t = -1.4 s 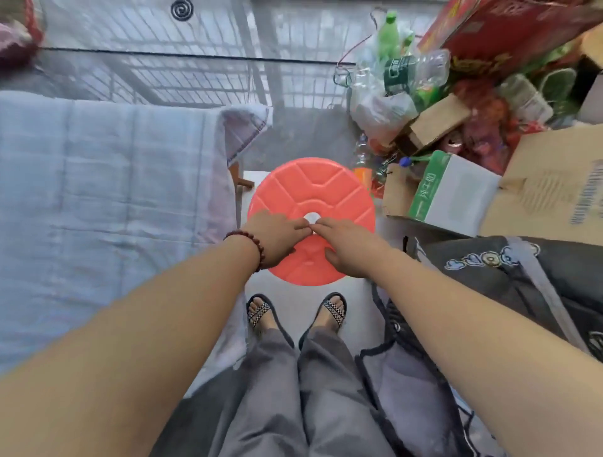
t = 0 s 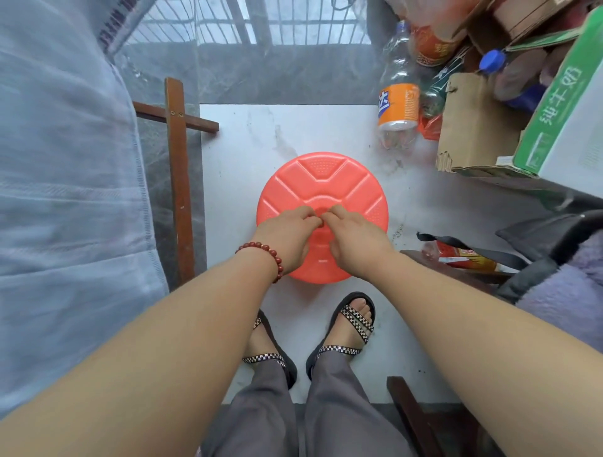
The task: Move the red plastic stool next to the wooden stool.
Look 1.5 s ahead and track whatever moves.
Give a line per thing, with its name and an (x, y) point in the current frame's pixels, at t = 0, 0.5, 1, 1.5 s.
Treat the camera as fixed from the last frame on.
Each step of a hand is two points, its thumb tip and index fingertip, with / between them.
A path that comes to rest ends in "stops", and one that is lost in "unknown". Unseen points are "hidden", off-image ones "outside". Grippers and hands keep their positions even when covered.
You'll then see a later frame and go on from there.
red plastic stool: (322, 217) (322, 217) (337, 225) (348, 234)
left hand: (305, 233)/(322, 216) (293, 238)/(284, 175) (298, 247)/(297, 185) (306, 249)/(302, 189)
right hand: (335, 236)/(321, 219) (340, 217)/(333, 176) (348, 225)/(398, 184) (358, 233)/(401, 185)

